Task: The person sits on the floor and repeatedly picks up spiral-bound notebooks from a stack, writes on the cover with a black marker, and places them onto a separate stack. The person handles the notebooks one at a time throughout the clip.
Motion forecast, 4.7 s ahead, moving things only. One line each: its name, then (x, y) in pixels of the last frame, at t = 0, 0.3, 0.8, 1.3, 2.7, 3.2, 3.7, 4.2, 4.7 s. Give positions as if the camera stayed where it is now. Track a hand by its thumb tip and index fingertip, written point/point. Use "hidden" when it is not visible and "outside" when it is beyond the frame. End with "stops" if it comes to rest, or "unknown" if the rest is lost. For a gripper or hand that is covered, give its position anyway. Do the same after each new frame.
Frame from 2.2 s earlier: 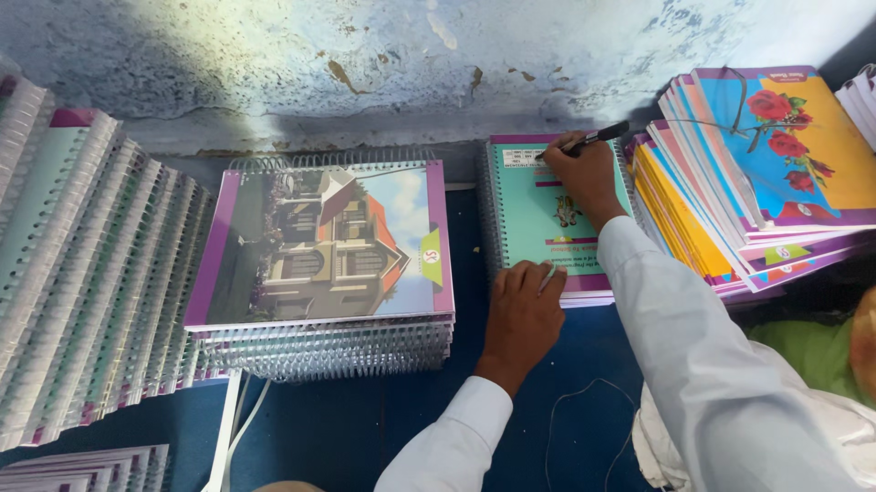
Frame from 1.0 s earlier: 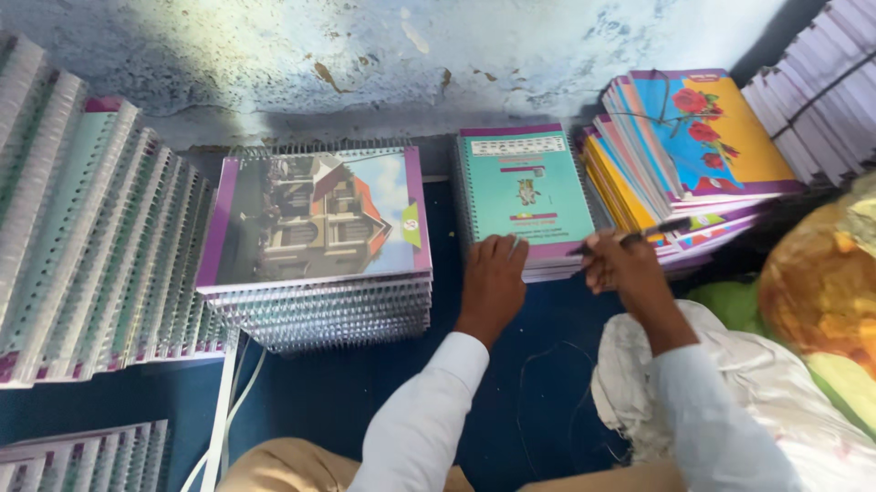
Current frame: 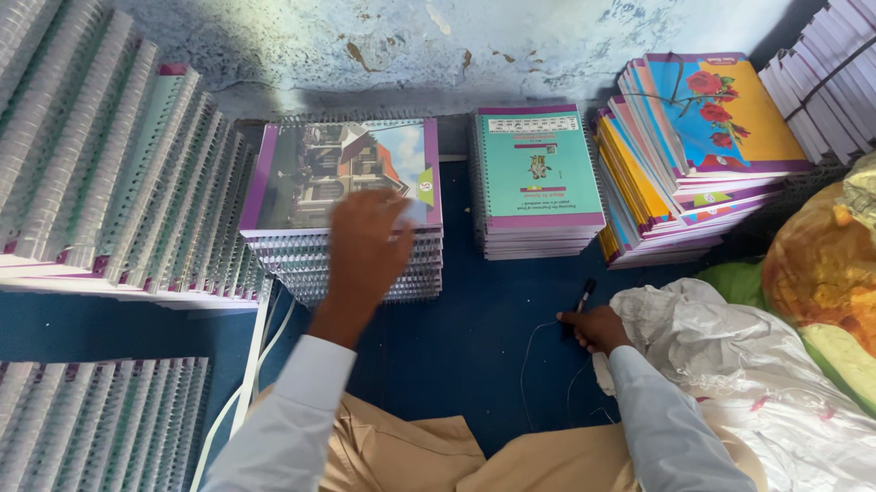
spiral notebook with house cover: (344, 175) (344, 175) (342, 175) (359, 171) (476, 186) (590, 144) (569, 112) (539, 163) (536, 174)
left hand: (408, 221)/(408, 200) (290, 213)/(253, 182) (287, 221)/(262, 201) (314, 227)/(283, 207) (467, 200)/(473, 188) (560, 139)/(546, 107) (535, 104)/(520, 88) (509, 158)/(498, 152) (497, 175)/(483, 172)
right hand: (554, 313)/(573, 332) (550, 296)/(578, 322) (470, 178)/(472, 201) (450, 171)/(451, 188) (606, 189)/(592, 197) (599, 219)/(583, 215) (617, 182)/(617, 160) (587, 205)/(600, 194) (583, 210)/(603, 199)

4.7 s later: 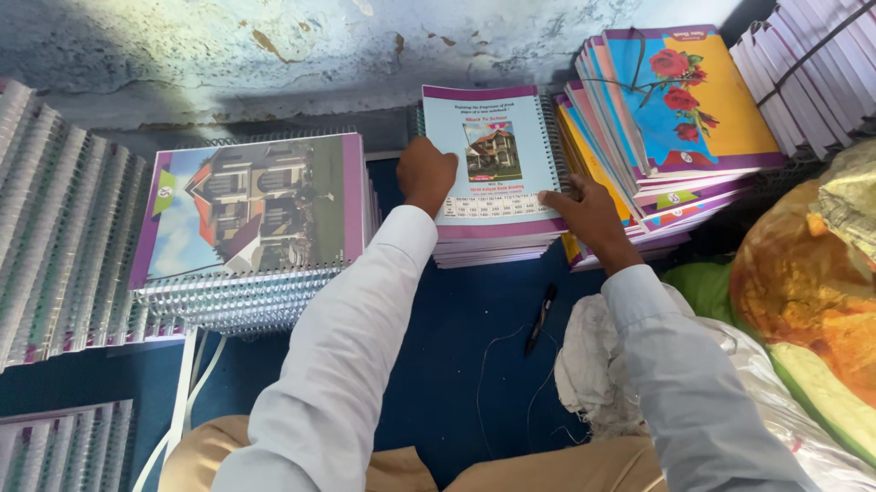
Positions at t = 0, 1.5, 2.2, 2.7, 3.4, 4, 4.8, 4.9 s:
black marker: (541, 318) (541, 318) (541, 298) (587, 251) (561, 196) (566, 195) (574, 270) (562, 282)
left hand: (450, 158)/(435, 155) (476, 219)/(451, 179) (485, 223)/(452, 176) (486, 222)/(453, 174) (486, 223)/(454, 176) (486, 225)/(455, 176) (486, 222)/(454, 175) (487, 220)/(448, 167)
right hand: (542, 196)/(564, 180) (561, 245)/(570, 265) (537, 291)/(540, 305) (581, 234)/(563, 234) (535, 197)/(536, 196) (540, 195)/(541, 195) (548, 264)/(552, 295) (538, 277)/(547, 305)

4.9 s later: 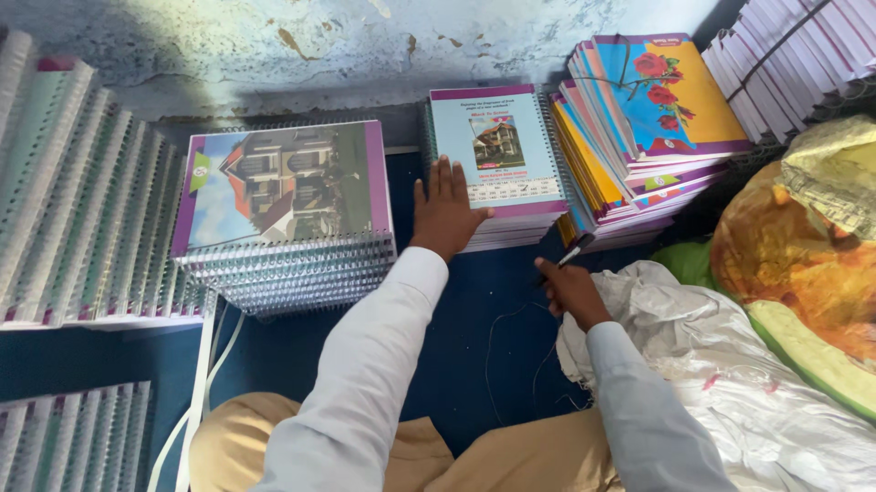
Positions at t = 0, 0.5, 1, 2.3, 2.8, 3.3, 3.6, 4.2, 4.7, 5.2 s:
black marker: (567, 258) (541, 289) (541, 291) (540, 291) (536, 299) stops
spiral notebook with house cover: (283, 187) (283, 187) (285, 182) (311, 203) (331, 196) (462, 146) (507, 134) (507, 109) (496, 140) (496, 146)
left hand: (493, 208)/(456, 160) (445, 256)/(438, 229) (324, 261)/(321, 220) (329, 260)/(345, 230) (357, 231)/(359, 212) (456, 156)/(444, 123) (489, 94)/(476, 65) (451, 98)/(449, 95) (447, 130)/(428, 125) (447, 134)/(429, 134)
right hand: (540, 261)/(548, 288) (518, 290)/(532, 312) (520, 287)/(532, 312) (526, 291)/(537, 307) (518, 270)/(524, 283) (484, 207)/(477, 198) (522, 197)/(502, 171) (555, 127)/(553, 115) (536, 154)/(540, 146) (533, 158)/(544, 147)

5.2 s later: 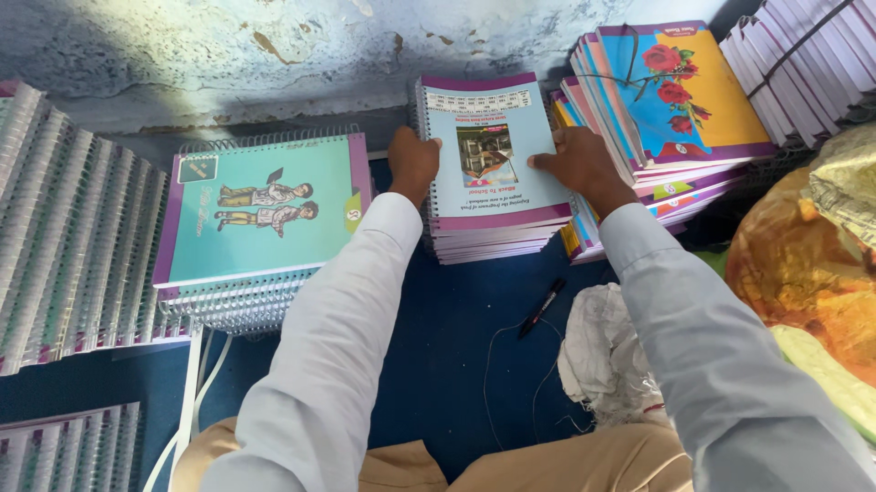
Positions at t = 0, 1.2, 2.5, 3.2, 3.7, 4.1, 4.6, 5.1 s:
black marker: (542, 307) (542, 307) (569, 284) (533, 104) (497, 91) (494, 93) (492, 92) (561, 126)
left hand: (440, 138)/(421, 138) (453, 174)/(435, 144) (465, 187)/(457, 172) (463, 190)/(459, 179) (466, 195)/(462, 178) (466, 193)/(462, 176) (464, 191)/(461, 174) (460, 189)/(459, 172)
right hand: (532, 164)/(544, 150) (589, 190)/(599, 188) (566, 277)/(566, 283) (510, 109)/(505, 97) (476, 99)/(475, 100) (472, 100)/(473, 99) (471, 95)/(472, 96) (549, 130)/(536, 149)

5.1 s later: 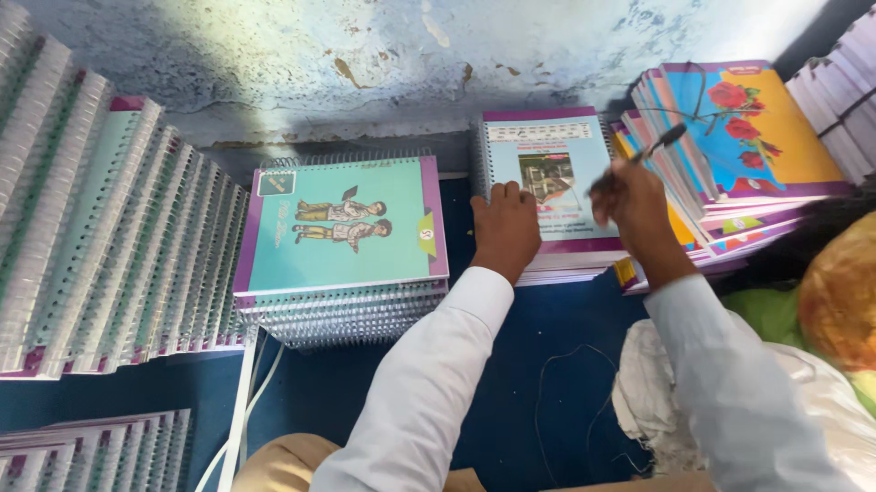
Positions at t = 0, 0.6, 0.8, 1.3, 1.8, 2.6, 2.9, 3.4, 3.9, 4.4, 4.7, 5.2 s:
black marker: (638, 159) (616, 300) (600, 317) (592, 330) (595, 342) hidden hidden (597, 338) stops
teal spiral notebook with two students on cover: (342, 224) (342, 224) (342, 224) (342, 224) (344, 224) (408, 245) (415, 233) (502, 152) (588, 91) (561, 157) (554, 169) (556, 169)
left hand: (523, 216)/(522, 199) (535, 241)/(535, 202) (496, 286)/(489, 234) (447, 284)/(429, 250) (444, 260)/(433, 263) (464, 319)/(459, 272) (398, 280)/(403, 245) (455, 179)/(439, 157) (540, 83)/(525, 63) (525, 153)/(520, 149) (515, 170)/(493, 161) (516, 167)/(497, 157)
right hand: (621, 162)/(605, 180) (594, 302)/(599, 326) (578, 317)/(587, 340) (571, 338)/(591, 364) (566, 327)/(594, 344) (493, 250)/(489, 265) (499, 216)/(496, 232) (639, 160)/(557, 182) (644, 174)/(644, 134) (620, 193)/(624, 184) (609, 205)/(628, 191) (606, 203)/(629, 193)

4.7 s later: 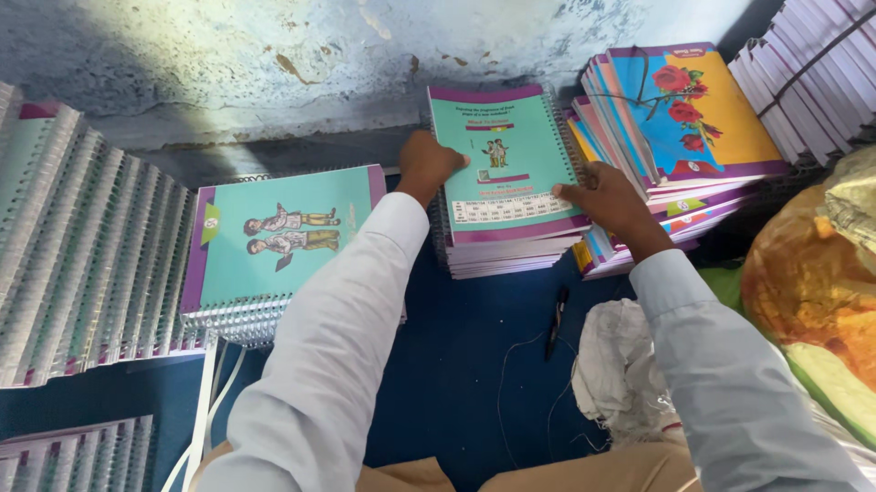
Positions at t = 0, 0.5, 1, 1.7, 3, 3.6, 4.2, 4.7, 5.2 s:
black marker: (556, 323) (556, 323) (556, 323) (555, 320) (590, 187) (588, 187) (603, 185) (608, 270) (564, 311)
left hand: (466, 161)/(445, 152) (466, 157)/(448, 148) (469, 169)/(448, 152) (500, 227)/(474, 203) (479, 229)/(483, 213) (481, 223)/(484, 213) (481, 220)/(484, 211) (486, 251)/(480, 207) (396, 287)/(387, 241)
right hand: (556, 192)/(578, 177) (553, 190)/(578, 179) (595, 181)/(589, 201) (541, 317)/(566, 335) (556, 199)/(554, 194) (554, 197)/(552, 196) (567, 188)/(561, 188) (578, 266)/(574, 287) (535, 315)/(550, 336)

